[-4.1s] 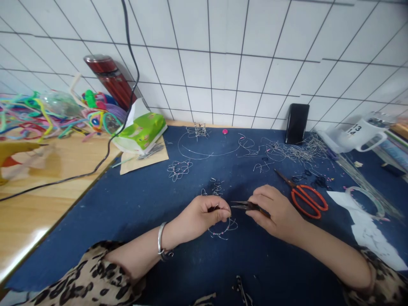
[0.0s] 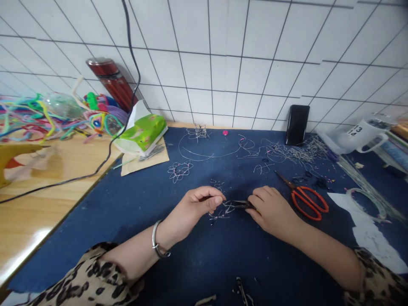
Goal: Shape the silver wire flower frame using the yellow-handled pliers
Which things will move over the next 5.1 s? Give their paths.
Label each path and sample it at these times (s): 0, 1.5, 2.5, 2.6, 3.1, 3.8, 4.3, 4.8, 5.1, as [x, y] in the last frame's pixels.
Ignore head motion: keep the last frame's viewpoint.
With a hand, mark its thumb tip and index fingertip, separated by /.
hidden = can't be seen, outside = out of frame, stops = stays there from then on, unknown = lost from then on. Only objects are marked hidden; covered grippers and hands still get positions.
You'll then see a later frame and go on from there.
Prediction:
yellow-handled pliers: [245, 204] [264, 193] stops
beaded silver wire flower frame: [221, 211] [237, 272] [226, 227] [227, 227] [230, 223] [230, 211] stops
small bent wire petal: hidden [219, 197] hidden hidden [232, 203] [238, 209] stops
left hand: [223, 198]/[225, 200] [239, 262]/[240, 269] [228, 212]/[224, 217] [227, 212]/[224, 215] [225, 203]/[224, 209] [221, 198]/[221, 199] [221, 200]/[221, 202] stops
right hand: [250, 209]/[251, 204] [225, 202]/[224, 201] [225, 194]/[226, 196] [228, 194]/[230, 196] [235, 200]/[235, 202] [247, 212]/[244, 212] [246, 213]/[245, 213] [247, 210]/[247, 212] [247, 209]/[248, 212]

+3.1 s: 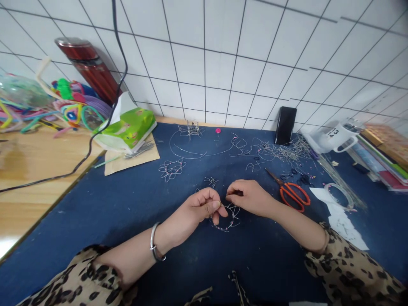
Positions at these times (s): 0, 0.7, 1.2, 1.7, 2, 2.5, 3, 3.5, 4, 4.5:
beaded silver wire flower frame: [226, 218] [226, 207] [227, 208] [228, 209] [228, 209] [228, 209] [229, 211] [229, 219] [227, 226] [228, 227]
small bent wire petal: [227, 200] [234, 205] [234, 206] [235, 205] [236, 205] [235, 205] [237, 205] [236, 211] [234, 214] [233, 215]
left hand: [221, 201]/[220, 206] [217, 195]/[217, 197] [217, 198]/[217, 200] [218, 199]/[218, 200] [218, 198]/[218, 200] [218, 200]/[218, 201] [220, 201]/[220, 202] [222, 210]/[225, 201] [222, 217]/[234, 210] [222, 220]/[233, 217]
right hand: [229, 197]/[230, 199] [241, 207]/[239, 208] [241, 208]/[240, 209] [242, 206]/[241, 208] [242, 205]/[242, 207] [242, 206]/[241, 207] [242, 206]/[242, 208] [242, 213]/[242, 214] [239, 216]/[239, 218] [238, 218]/[238, 219]

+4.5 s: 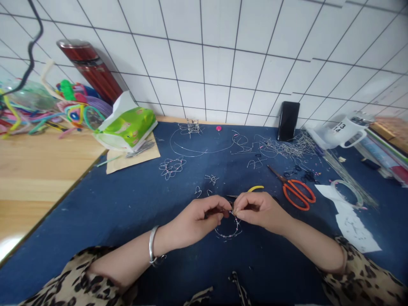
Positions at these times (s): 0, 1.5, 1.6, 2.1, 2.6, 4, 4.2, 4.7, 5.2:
small bent wire petal: [233, 212] [230, 210] [230, 211] [229, 213] [229, 213] [226, 207] [226, 207] stops
left hand: [222, 218]/[233, 214] [222, 214]/[224, 211] [223, 214]/[225, 210] [223, 215]/[226, 211] [225, 217]/[225, 211] [224, 214]/[226, 207] [223, 214]/[226, 207] [223, 212]/[224, 204] [225, 213]/[223, 201]
right hand: [238, 215]/[239, 216] [238, 212]/[235, 212] [237, 213]/[234, 213] [236, 215]/[234, 217] [237, 216]/[235, 219] [236, 216]/[229, 211] [238, 215]/[231, 209] [239, 219]/[230, 208] [235, 217]/[227, 207]

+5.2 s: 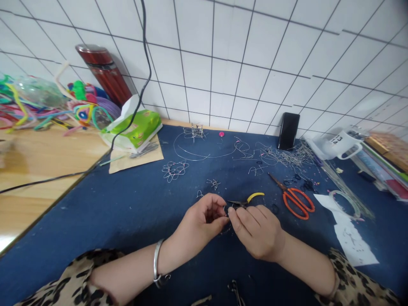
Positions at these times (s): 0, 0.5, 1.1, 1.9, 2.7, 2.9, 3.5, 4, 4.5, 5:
beaded silver wire flower frame: [226, 226] [226, 227] [226, 231] [223, 230] [223, 227] [225, 230] [223, 234] [224, 235] [223, 234] [227, 235]
small bent wire petal: [226, 210] [227, 210] [226, 213] [225, 212] [224, 210] [226, 213] [227, 218] [228, 222] [227, 221] [231, 219]
left hand: [228, 219]/[226, 207] [228, 217]/[225, 206] [230, 222]/[225, 208] [226, 218]/[223, 210] [224, 213]/[224, 203] [227, 217]/[226, 209] [230, 220]/[229, 219] [228, 222]/[226, 222] [228, 221]/[226, 221] [230, 219]/[227, 217]
right hand: [237, 223]/[230, 212] [241, 225]/[231, 211] [235, 225]/[229, 217] [231, 224]/[227, 217] [238, 220]/[231, 217] [238, 219]/[231, 213] [235, 223]/[227, 223] [235, 224]/[229, 223] [234, 223]/[229, 222] [241, 218]/[235, 216]

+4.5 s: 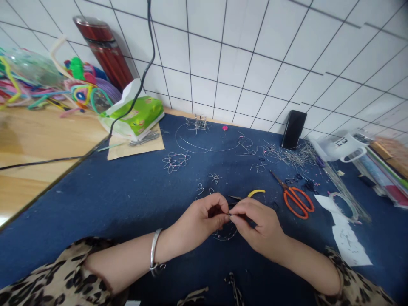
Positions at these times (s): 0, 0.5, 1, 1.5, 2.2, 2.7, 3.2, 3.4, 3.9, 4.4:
yellow-handled pliers: [249, 196] [249, 196] [249, 196] [249, 196] [249, 196] [249, 196] [251, 202] [247, 198] [257, 200] [248, 205]
beaded silver wire flower frame: [224, 229] [228, 230] [226, 231] [230, 233] [232, 231] [231, 231] [231, 215] [229, 210] [228, 209] [229, 216]
small bent wire petal: [229, 216] [233, 214] [230, 214] [234, 218] [236, 220] [234, 220] [231, 207] [229, 202] [229, 202] [231, 209]
left hand: [229, 216]/[227, 216] [231, 214]/[228, 212] [231, 212]/[227, 210] [233, 218]/[230, 208] [233, 220]/[235, 220] [231, 217]/[231, 221] [228, 202]/[226, 207] [227, 197]/[226, 203] [227, 196]/[225, 203] [228, 202]/[226, 208]
right hand: [236, 218]/[231, 217] [243, 214]/[237, 212] [239, 222]/[231, 218] [240, 215]/[235, 216] [241, 215]/[238, 216] [241, 215]/[237, 214] [254, 212]/[247, 195] [253, 204]/[248, 195] [252, 213]/[251, 196] [248, 213]/[248, 199]

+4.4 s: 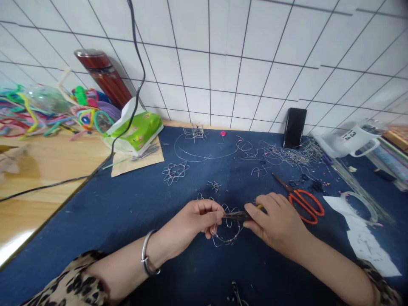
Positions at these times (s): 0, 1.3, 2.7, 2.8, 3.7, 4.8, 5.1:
beaded silver wire flower frame: [227, 228] [226, 234] stops
small bent wire petal: [228, 220] [228, 227] [229, 232] [228, 232] [229, 233] [227, 230] [226, 230]
left hand: [225, 213]/[223, 220] [226, 220]/[226, 225] [224, 224]/[228, 229] [223, 225]/[227, 229] [222, 222]/[227, 229] [224, 219]/[225, 227] [222, 219]/[225, 226]

